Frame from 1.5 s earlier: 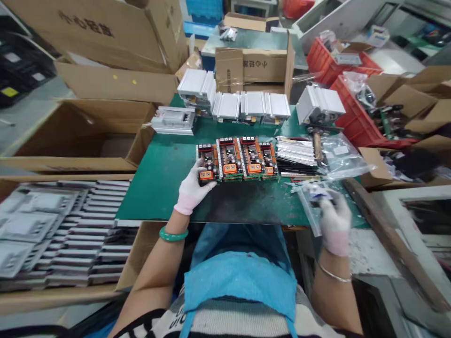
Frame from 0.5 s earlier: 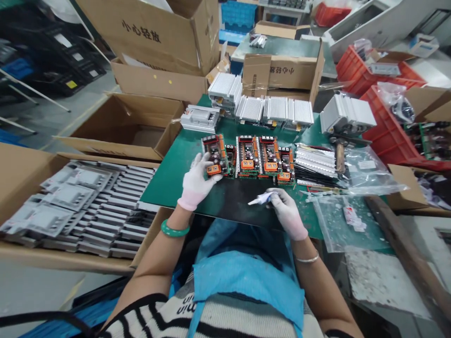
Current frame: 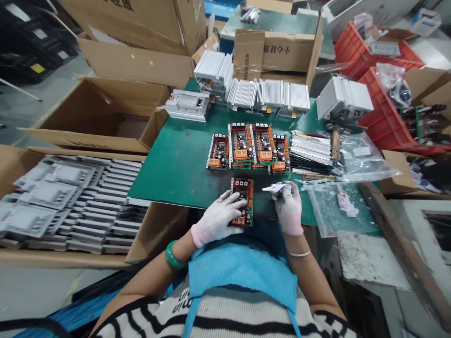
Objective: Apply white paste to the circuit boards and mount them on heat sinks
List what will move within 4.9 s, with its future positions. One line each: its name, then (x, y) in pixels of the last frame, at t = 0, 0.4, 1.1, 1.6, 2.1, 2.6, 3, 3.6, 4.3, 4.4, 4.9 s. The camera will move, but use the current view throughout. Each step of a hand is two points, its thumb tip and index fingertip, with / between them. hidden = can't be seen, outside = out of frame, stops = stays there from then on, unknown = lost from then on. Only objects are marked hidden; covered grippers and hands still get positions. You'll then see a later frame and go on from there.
white paste tube: (276, 189) (272, 189) (276, 199) (273, 202) (273, 199) (266, 200) (255, 201) (255, 200) (270, 210) (268, 212) (261, 209)
orange and green circuit board: (242, 202) (241, 203) (244, 211) (245, 211) (246, 210) (244, 203) stops
left hand: (244, 232)/(241, 218) (247, 186)/(245, 180) (245, 208)/(249, 204) (247, 209)/(250, 205) (249, 204)/(250, 199) (246, 212)/(246, 190) (246, 216)/(245, 192) (246, 215)/(244, 194) (248, 227)/(249, 202) (249, 231)/(250, 205) (245, 231)/(244, 206)
right hand: (287, 183)/(284, 184) (278, 188)/(279, 185) (280, 202)/(280, 199) (277, 205)/(278, 202) (276, 203)/(279, 198) (268, 203)/(267, 198) (257, 204)/(255, 200) (255, 203)/(256, 200) (273, 212)/(272, 209) (271, 214)/(270, 211) (263, 210)/(263, 208)

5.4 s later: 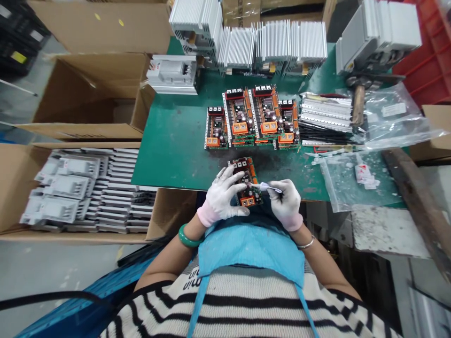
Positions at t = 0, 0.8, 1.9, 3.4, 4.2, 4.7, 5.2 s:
white paste tube: (267, 188) (281, 205) (280, 193) (288, 175) (283, 178) stops
orange and green circuit board: (245, 182) (244, 182) (238, 173) (176, 128) stops
orange and green circuit board: (216, 127) (216, 127) (216, 127) (213, 129) (223, 178) (244, 197) (245, 197)
left hand: (250, 216)/(247, 186) (255, 208)/(245, 201) (251, 203)/(241, 196) (211, 146)/(206, 135) (223, 162)/(224, 157) (248, 193)/(250, 189) (250, 194)/(251, 190)
right hand: (269, 189)/(269, 186) (284, 208)/(285, 205) (282, 195)/(283, 194) (294, 172)/(292, 170) (292, 177)/(288, 173) (285, 181)/(283, 176) (285, 182)/(284, 178)

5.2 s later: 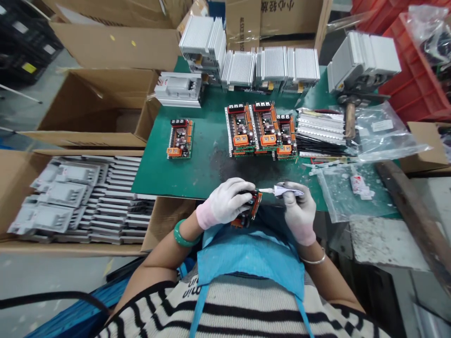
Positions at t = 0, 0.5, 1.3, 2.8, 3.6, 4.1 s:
white paste tube: (282, 191) (279, 194) (279, 193) (258, 188) (271, 199) (267, 196)
orange and green circuit board: (246, 207) (248, 206) (250, 205) (248, 193) stops
left hand: (250, 203)/(252, 200) (251, 204)/(252, 202) (252, 200)/(252, 196) (252, 204)/(248, 180) (257, 220)/(254, 192) (251, 225)/(247, 195)
right hand: (285, 192)/(284, 187) (282, 198)/(281, 194) (281, 197)/(284, 193) (261, 190)/(257, 188) (273, 201)/(271, 197) (269, 196)/(268, 194)

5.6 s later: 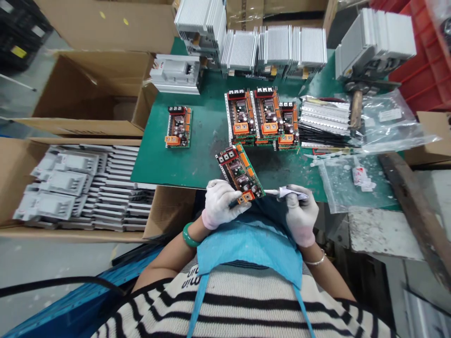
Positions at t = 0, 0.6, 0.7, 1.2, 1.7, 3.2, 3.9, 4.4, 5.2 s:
white paste tube: (286, 192) (291, 182) (293, 178) (291, 173) (289, 173) (269, 180) (291, 175) (287, 176) (279, 187)
orange and green circuit board: (240, 175) (227, 160) (204, 138) (174, 122) stops
orange and green circuit board: (240, 114) (240, 114) (240, 114) (240, 114) (235, 113) (258, 170) (255, 179) (253, 191) (253, 194)
left hand: (250, 203)/(241, 197) (230, 188)/(222, 181) (205, 168)/(197, 160) (171, 135)/(162, 123) (241, 140)/(233, 126) (270, 191)/(269, 181) (262, 167)/(257, 154) (256, 181)/(259, 177) (256, 192)/(256, 189)
right hand: (288, 193)/(287, 190) (294, 180)/(292, 179) (296, 176)/(295, 175) (293, 173)/(291, 171) (303, 169)/(291, 167) (274, 182)/(267, 175) (291, 174)/(286, 174) (282, 177)/(286, 179) (276, 186)/(282, 196)

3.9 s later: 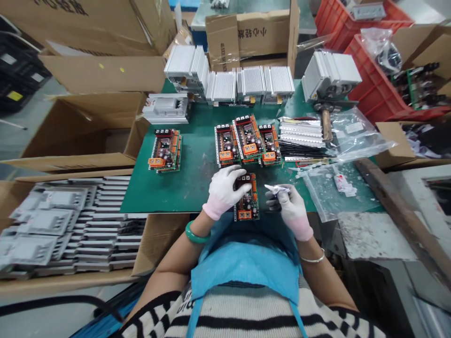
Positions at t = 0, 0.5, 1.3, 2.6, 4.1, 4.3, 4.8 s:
white paste tube: (278, 190) (275, 191) (268, 202) (254, 197) (264, 210) (262, 209) (260, 207)
orange and green circuit board: (246, 197) (243, 209) (243, 212) (240, 201) stops
left hand: (251, 185)/(245, 172) (246, 199)/(249, 195) (247, 209)/(247, 207) (244, 214)/(244, 190) (250, 237)/(250, 202) (251, 236)/(249, 203) (247, 237)/(243, 204)
right hand: (277, 189)/(274, 189) (270, 193)/(274, 193) (264, 202)/(273, 211) (249, 197)/(258, 205) (261, 210)/(266, 218) (258, 209)/(263, 215) (256, 206)/(264, 213)

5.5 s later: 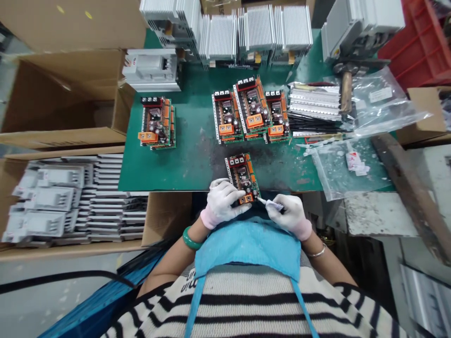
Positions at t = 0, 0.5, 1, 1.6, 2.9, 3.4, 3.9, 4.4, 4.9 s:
white paste tube: (273, 205) (282, 202) (278, 197) (281, 166) (285, 168) (281, 172) (278, 178) (275, 178) (265, 178)
orange and green circuit board: (242, 178) (242, 177) (237, 175) (136, 117) (141, 110) stops
orange and green circuit board: (225, 115) (225, 115) (225, 115) (225, 115) (246, 179) (246, 190) (246, 193) (247, 191) (246, 182)
left hand: (251, 206)/(244, 196) (248, 205)/(241, 196) (245, 204)/(238, 195) (133, 129)/(131, 124) (253, 183)/(245, 168) (250, 178)/(254, 175) (251, 187)/(255, 183) (252, 187)/(256, 183) (249, 179)/(246, 162)
right hand: (268, 205)/(274, 213) (276, 202)/(279, 211) (274, 196)/(280, 205) (274, 172)/(281, 161) (286, 165)/(287, 177) (275, 171)/(277, 180) (272, 176)/(279, 189) (271, 177)/(279, 189) (261, 178)/(270, 189)

